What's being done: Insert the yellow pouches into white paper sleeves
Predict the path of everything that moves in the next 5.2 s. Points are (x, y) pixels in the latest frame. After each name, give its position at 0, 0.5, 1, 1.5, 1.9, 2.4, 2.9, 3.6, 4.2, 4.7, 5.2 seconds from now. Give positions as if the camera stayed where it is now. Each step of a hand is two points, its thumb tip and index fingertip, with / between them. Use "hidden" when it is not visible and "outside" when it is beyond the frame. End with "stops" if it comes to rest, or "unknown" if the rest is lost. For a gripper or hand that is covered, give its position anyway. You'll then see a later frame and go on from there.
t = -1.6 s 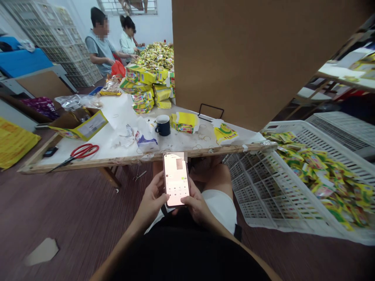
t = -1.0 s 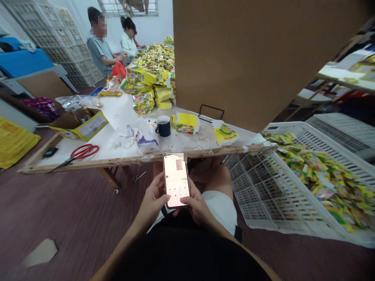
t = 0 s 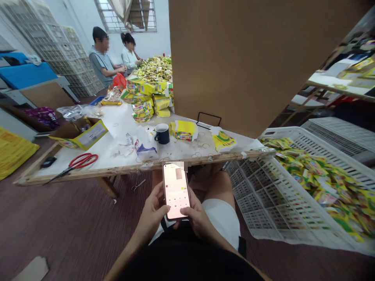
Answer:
smartphone in a pink case: (176, 190) (177, 190) (177, 191) (176, 190) (176, 189) (171, 192) (168, 194) (165, 195) (165, 195) (168, 193) (164, 194)
left hand: (172, 205)/(169, 180) (171, 208)/(170, 180) (172, 207)/(170, 180) (173, 198)/(170, 179) (169, 197)/(168, 178) (159, 183)/(162, 178) (157, 181)/(159, 179) (157, 179)/(156, 183) (154, 179)/(157, 184) (157, 182)/(161, 178) (158, 180)/(157, 174)
right hand: (180, 213)/(177, 188) (180, 211)/(178, 189) (179, 212)/(178, 189) (179, 214)/(178, 189) (179, 213)/(177, 190) (174, 216)/(173, 191) (171, 218)/(171, 191) (169, 221)/(169, 192) (170, 221)/(169, 192) (172, 218)/(171, 190) (169, 220)/(168, 189)

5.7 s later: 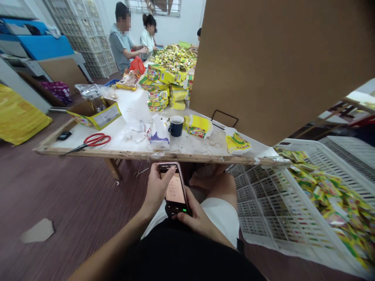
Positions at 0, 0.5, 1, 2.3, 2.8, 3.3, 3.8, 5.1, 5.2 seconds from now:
smartphone in a pink case: (174, 189) (177, 187) (179, 185) (189, 181) (193, 181) stops
left hand: (173, 168)/(168, 165) (169, 167)/(171, 160) (170, 168)/(173, 160) (181, 191)/(186, 168) (185, 196)/(189, 174) (187, 195)/(190, 175) (190, 192)/(191, 175) stops
right hand: (176, 217)/(176, 185) (185, 213)/(180, 182) (184, 215)/(181, 183) (186, 203)/(190, 180) (190, 203)/(195, 178) (191, 197)/(195, 179) (194, 193)/(196, 178) stops

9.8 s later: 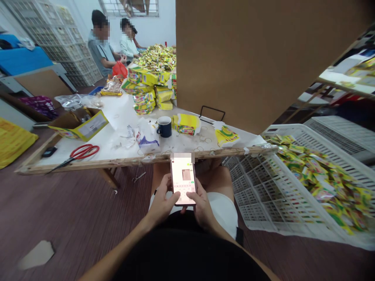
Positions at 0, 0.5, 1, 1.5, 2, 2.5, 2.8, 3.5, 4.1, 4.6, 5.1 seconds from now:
smartphone in a pink case: (184, 180) (183, 181) (183, 181) (182, 181) (184, 180) (179, 179) (177, 179) (171, 179) (161, 180) (161, 184) (166, 180)
left hand: (181, 191)/(180, 176) (178, 187)/(180, 175) (178, 190)/(179, 176) (180, 187)/(178, 178) (182, 189)/(181, 178) (178, 187)/(176, 171) (175, 185)/(175, 170) (172, 182)/(168, 168) (166, 175)/(157, 166) unknown
right hand: (185, 192)/(185, 178) (186, 196)/(186, 179) (185, 198)/(185, 178) (184, 195)/(184, 179) (192, 182)/(184, 177) (178, 201)/(180, 179) (175, 205)/(178, 178) (166, 200)/(169, 175) (159, 207)/(162, 177) (159, 210)/(161, 180) (168, 199)/(169, 177)

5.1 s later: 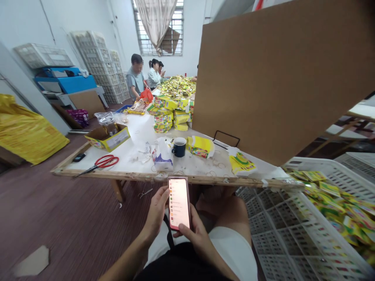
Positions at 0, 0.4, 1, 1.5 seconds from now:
left hand: (171, 190)/(174, 187) (174, 208)/(176, 185) (174, 197)/(176, 186) (176, 198)/(177, 186)

